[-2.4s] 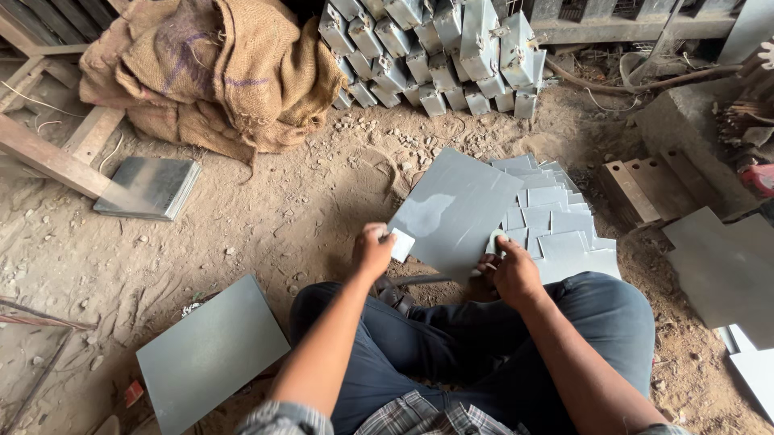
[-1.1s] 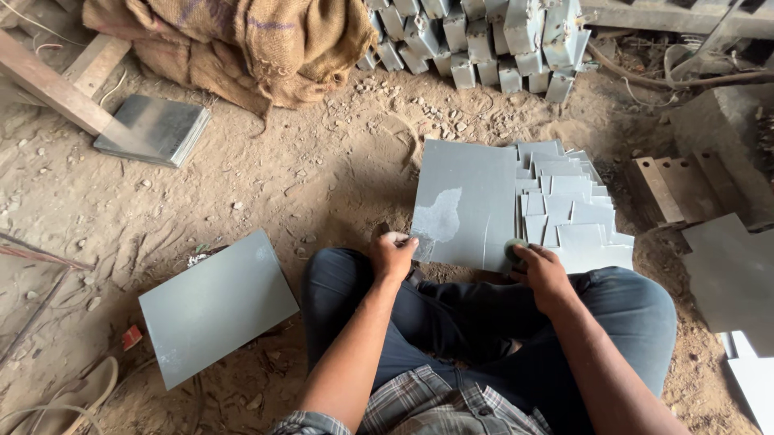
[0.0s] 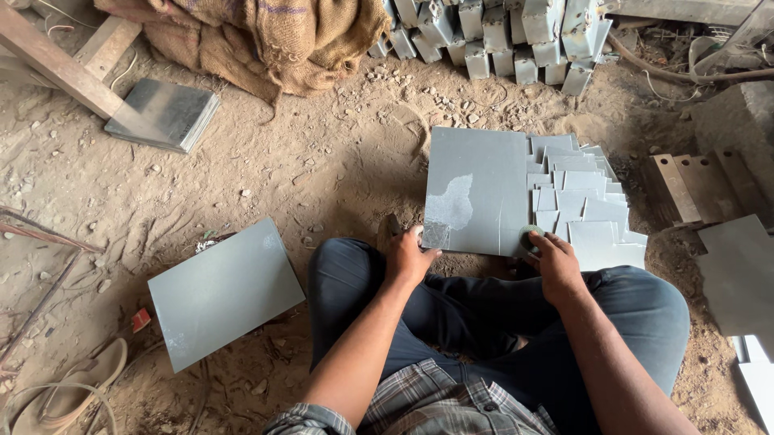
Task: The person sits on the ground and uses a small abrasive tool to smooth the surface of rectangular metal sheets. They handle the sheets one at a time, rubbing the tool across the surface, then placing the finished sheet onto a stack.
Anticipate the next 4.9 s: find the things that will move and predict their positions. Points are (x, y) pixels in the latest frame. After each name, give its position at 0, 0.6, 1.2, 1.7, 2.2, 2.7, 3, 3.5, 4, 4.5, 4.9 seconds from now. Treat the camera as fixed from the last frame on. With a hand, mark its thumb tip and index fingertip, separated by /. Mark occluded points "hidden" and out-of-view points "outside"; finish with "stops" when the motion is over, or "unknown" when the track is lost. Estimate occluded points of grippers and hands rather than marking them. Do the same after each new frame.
left hand: (439, 252)/(422, 231) (438, 250)/(421, 231) (437, 249)/(424, 235) (435, 247)/(424, 240) (434, 248)/(425, 242) (436, 250)/(427, 247) (436, 250)/(427, 247) (436, 250)/(427, 249) (438, 251)/(430, 251) (436, 252)/(428, 251) (418, 241)/(419, 241)

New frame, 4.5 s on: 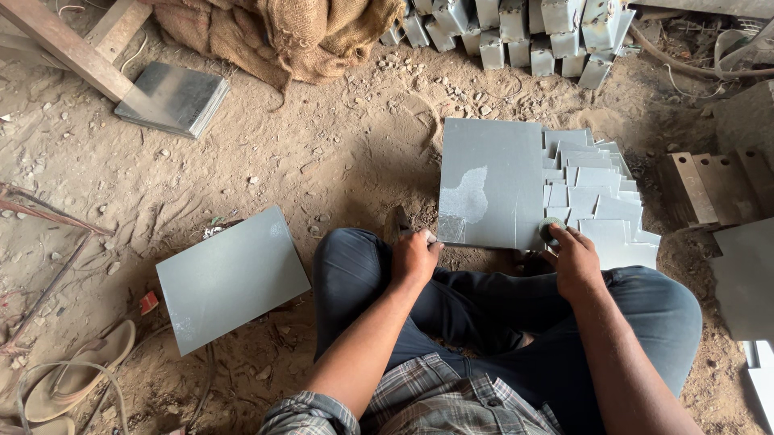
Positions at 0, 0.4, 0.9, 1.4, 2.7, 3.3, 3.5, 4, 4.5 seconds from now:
grey metal sheet with pale stain: (491, 184) (491, 183) (491, 182) (497, 181) (504, 179) stops
small dark abrasive disc: (550, 230) (553, 229) (533, 236) (509, 250) (496, 229) (490, 254) (501, 246) (496, 221) (497, 221)
small square metal plate: (451, 228) (451, 228) (455, 230) (460, 232) (472, 234) stops
left hand: (443, 243)/(435, 242) (425, 232)/(426, 231) (459, 217)/(455, 229) (465, 217)/(465, 225) (475, 219)/(485, 228) (474, 219)/(485, 223) (475, 220)/(486, 227) stops
right hand: (556, 226)/(554, 226) (558, 226)/(554, 226) (532, 233)/(534, 235) (505, 250)/(511, 257) (494, 235)/(499, 234) (487, 255)/(496, 261) (496, 244)/(510, 250) (489, 222)/(493, 223) (490, 219)/(500, 224)

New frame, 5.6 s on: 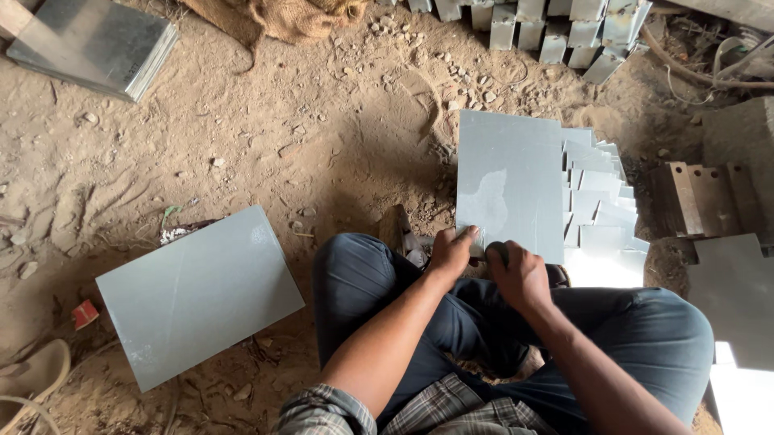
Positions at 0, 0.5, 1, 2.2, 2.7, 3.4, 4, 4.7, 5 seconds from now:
grey metal sheet with pale stain: (510, 186) (505, 187) (499, 203) (494, 200) (491, 201) (493, 204) (492, 203) stops
small dark abrasive disc: (497, 253) (482, 302) (500, 285) (483, 263) (474, 297) (504, 271) (481, 264) (480, 265) (484, 297)
small square metal plate: (470, 242) (464, 239) (459, 257) (457, 258) (453, 257) stops
left hand: (475, 226)/(477, 242) (466, 225)/(475, 231) (464, 243)/(467, 246) (461, 242)/(465, 244) (457, 243)/(465, 247) stops
right hand: (491, 250)/(501, 255) (475, 303)/(483, 304) (491, 285)/(497, 279) (477, 261)/(489, 265) (465, 304)/(475, 307) (503, 278)/(507, 272) (484, 273)/(481, 264) (479, 268)/(485, 265) (489, 295)/(480, 305)

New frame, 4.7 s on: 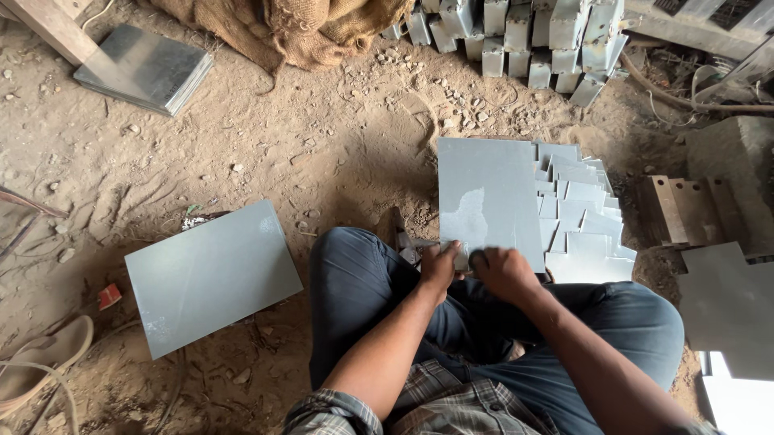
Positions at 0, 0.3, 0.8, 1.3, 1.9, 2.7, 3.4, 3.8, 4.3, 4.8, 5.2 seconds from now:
small dark abrasive disc: (479, 260) (478, 284) (482, 298) (482, 297) (484, 243) (480, 238) (489, 262) (487, 260) (482, 264) (480, 297) (497, 263)
right hand: (478, 262)/(483, 260) (483, 282)/(475, 292) (477, 299)/(478, 291) (479, 299)/(477, 283) (481, 240)/(489, 243) (476, 239)/(484, 246) (481, 267)/(494, 251) (482, 275)/(489, 245) (481, 273)/(481, 245) (482, 307)/(478, 276) (494, 276)/(499, 249)

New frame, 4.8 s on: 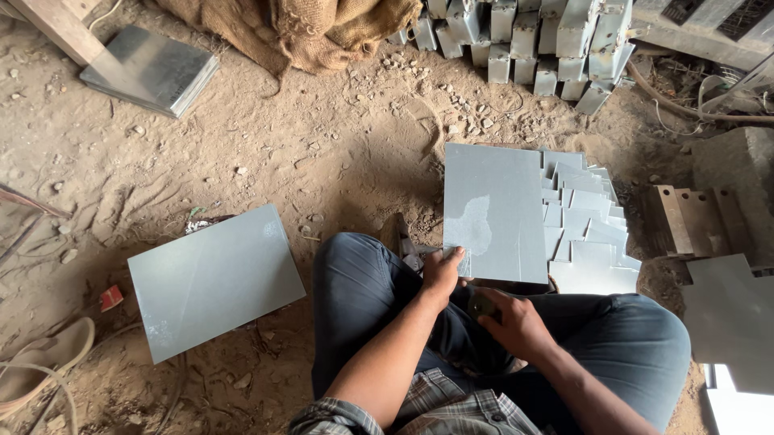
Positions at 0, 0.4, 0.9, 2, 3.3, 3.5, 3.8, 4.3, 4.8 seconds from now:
small dark abrasive disc: (481, 306) (500, 272) (517, 269) (505, 280) (487, 247) (484, 268) (485, 268) (485, 270) (487, 293)
right hand: (483, 316)/(479, 284) (496, 285)/(502, 257) (523, 276)/(516, 252) (503, 292)/(501, 263) (482, 247)/(486, 237) (478, 267)/(483, 257) (480, 265)/(490, 249) (480, 266)/(491, 259) (480, 297)/(485, 287)

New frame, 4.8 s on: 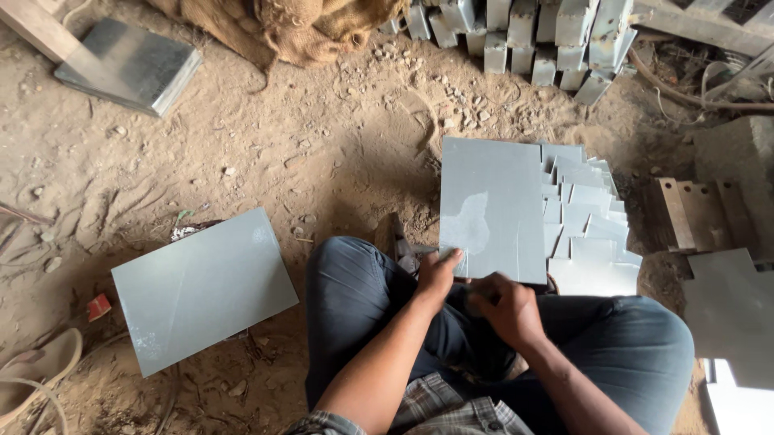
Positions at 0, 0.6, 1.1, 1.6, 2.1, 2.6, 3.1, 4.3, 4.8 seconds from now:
small dark abrasive disc: (480, 294) (484, 265) (494, 271) (497, 274) (489, 260) (486, 248) (489, 280) (486, 252) (487, 247)
right hand: (473, 298)/(477, 287) (482, 264)/(482, 250) (491, 271)/(495, 254) (494, 273)/(506, 259) (484, 265)/(494, 243) (480, 254)/(490, 233) (483, 287)/(490, 263) (488, 245)/(494, 234) (482, 254)/(489, 226)

